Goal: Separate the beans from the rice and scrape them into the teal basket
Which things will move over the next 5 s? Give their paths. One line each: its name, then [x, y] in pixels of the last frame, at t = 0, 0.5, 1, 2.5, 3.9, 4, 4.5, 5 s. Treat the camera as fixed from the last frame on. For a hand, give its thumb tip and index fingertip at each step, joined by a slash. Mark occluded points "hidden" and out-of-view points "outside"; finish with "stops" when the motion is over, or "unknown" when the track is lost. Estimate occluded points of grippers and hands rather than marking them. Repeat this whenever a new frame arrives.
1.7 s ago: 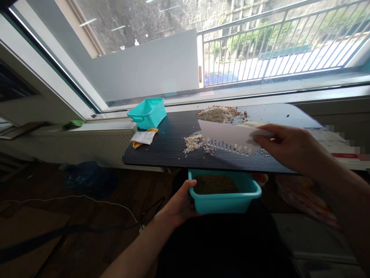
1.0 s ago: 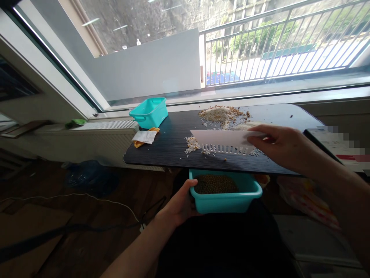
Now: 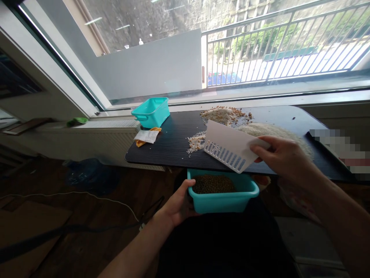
white slotted plastic scraper: [230, 146] [230, 126] [229, 135] [223, 140] [219, 158] [212, 152] [229, 145] [236, 131]
teal basket with beans: [222, 192] [227, 193] [227, 193] [228, 193] [208, 187] [206, 187] [207, 187] [222, 192]
left hand: [194, 179]/[203, 185] [199, 179]/[207, 185] [199, 179]/[207, 184] [198, 180]/[209, 184] [183, 176]/[192, 182] [180, 176]/[190, 181] [181, 177]/[191, 182] [194, 178]/[202, 184]
right hand: [251, 146]/[247, 144] [254, 127]/[250, 126] [253, 134]/[248, 133] [247, 138]/[243, 138] [247, 157]/[242, 156] [236, 154]/[232, 153] [248, 149]/[244, 147] [255, 134]/[250, 131]

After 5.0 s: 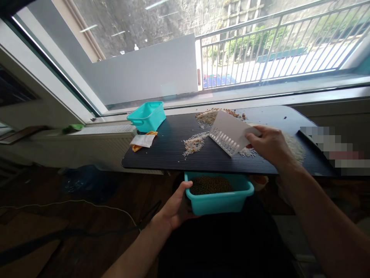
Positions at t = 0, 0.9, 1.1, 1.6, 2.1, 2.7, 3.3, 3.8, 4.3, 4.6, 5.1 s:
white slotted plastic scraper: [230, 132] [207, 136] [209, 134] [214, 142] [233, 161] [192, 160] [207, 143] [204, 147] [210, 157] [221, 139] [217, 136]
teal basket with beans: [219, 193] [224, 193] [227, 194] [225, 194] [226, 192] [192, 189] [208, 191] [208, 191] [208, 191] [210, 191] [212, 191]
left hand: [190, 181]/[199, 186] [195, 180]/[204, 185] [198, 181]/[207, 186] [194, 182]/[205, 186] [195, 182]/[205, 187] [166, 183]/[177, 186] [181, 182]/[191, 187] [182, 182]/[191, 187] [181, 182]/[192, 187] stops
right hand: [248, 135]/[244, 132] [225, 132]/[222, 132] [230, 134]/[225, 132] [241, 138]/[236, 137] [264, 160]/[258, 158] [216, 154]/[213, 152] [230, 140]/[226, 139] [227, 144]/[222, 142] [237, 156]/[233, 153] [243, 141]/[239, 139] [238, 136]/[235, 134]

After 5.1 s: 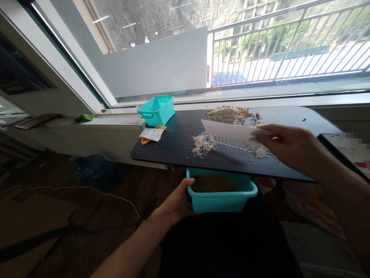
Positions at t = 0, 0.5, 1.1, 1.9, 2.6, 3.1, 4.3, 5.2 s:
white slotted plastic scraper: [231, 134] [224, 139] [226, 145] [218, 150] [210, 158] [216, 148] [223, 140] [219, 132]
right hand: [255, 136]/[251, 133] [252, 139]/[246, 136] [254, 144]/[248, 142] [245, 149]/[239, 146] [238, 156]/[231, 154] [234, 152]/[228, 149] [248, 142]/[242, 138] [245, 135]/[240, 131]

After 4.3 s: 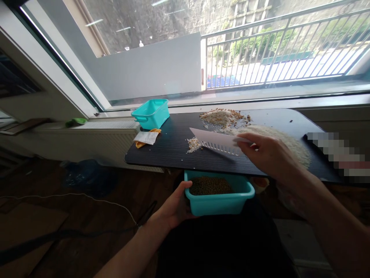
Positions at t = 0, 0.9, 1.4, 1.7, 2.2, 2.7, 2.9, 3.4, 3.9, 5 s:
white slotted plastic scraper: [216, 142] [211, 134] [209, 145] [231, 140] [215, 138] [206, 136] [206, 138] [212, 145] [209, 152] [254, 132]
teal basket with beans: [219, 193] [212, 191] [213, 192] [214, 192] [217, 193] [213, 191] [208, 190] [203, 189] [217, 194] [215, 193]
left hand: [190, 181]/[200, 186] [184, 182]/[194, 186] [185, 181]/[194, 187] [187, 181]/[196, 186] [189, 181]/[198, 187] [187, 180]/[195, 185] [182, 180]/[190, 185] [177, 181]/[186, 186] [188, 184]/[198, 189] [188, 181]/[197, 186]
right hand: [239, 143]/[233, 139] [236, 137]/[231, 132] [225, 145]/[219, 142] [249, 140]/[244, 136] [235, 136]/[230, 134] [226, 135]/[222, 134] [229, 137]/[223, 135] [233, 144]/[227, 142] [227, 156]/[221, 152] [276, 136]/[272, 133]

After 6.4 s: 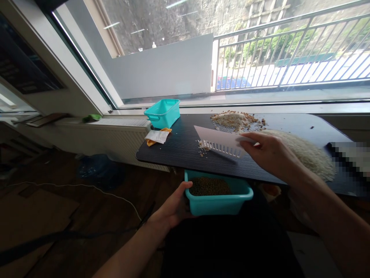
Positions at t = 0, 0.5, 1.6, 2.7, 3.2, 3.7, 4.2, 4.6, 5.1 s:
white slotted plastic scraper: [219, 141] [221, 147] [220, 149] [232, 128] [234, 136] [255, 128] [217, 135] [212, 135] [206, 137]
teal basket with beans: [218, 193] [218, 193] [218, 192] [221, 194] [224, 196] [226, 197] [215, 193] [198, 188] [196, 187]
left hand: [191, 181]/[198, 186] [192, 181]/[200, 186] [191, 181]/[200, 186] [194, 181]/[202, 187] [195, 182]/[204, 190] [198, 182]/[206, 189] [188, 181]/[196, 187] [175, 180]/[183, 185] [172, 179]/[181, 184]
right hand: [243, 143]/[236, 139] [245, 146]/[238, 142] [246, 149]/[239, 146] [249, 130]/[243, 128] [250, 138]/[246, 137] [274, 133]/[270, 130] [233, 134]/[229, 133] [228, 133]/[224, 132] [223, 134]/[217, 133]

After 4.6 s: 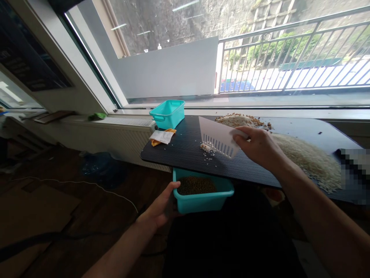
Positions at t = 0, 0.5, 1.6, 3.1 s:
white slotted plastic scraper: [219, 137] [212, 139] [173, 146] [169, 152]
teal basket with beans: [202, 191] [201, 189] [175, 183] [163, 183]
left hand: [180, 181]/[187, 187] [177, 181]/[185, 186] [154, 178]/[162, 179] [142, 183]/[148, 186]
right hand: [235, 136]/[231, 135] [230, 137]/[224, 136] [192, 144]/[188, 141] [183, 148]/[183, 151]

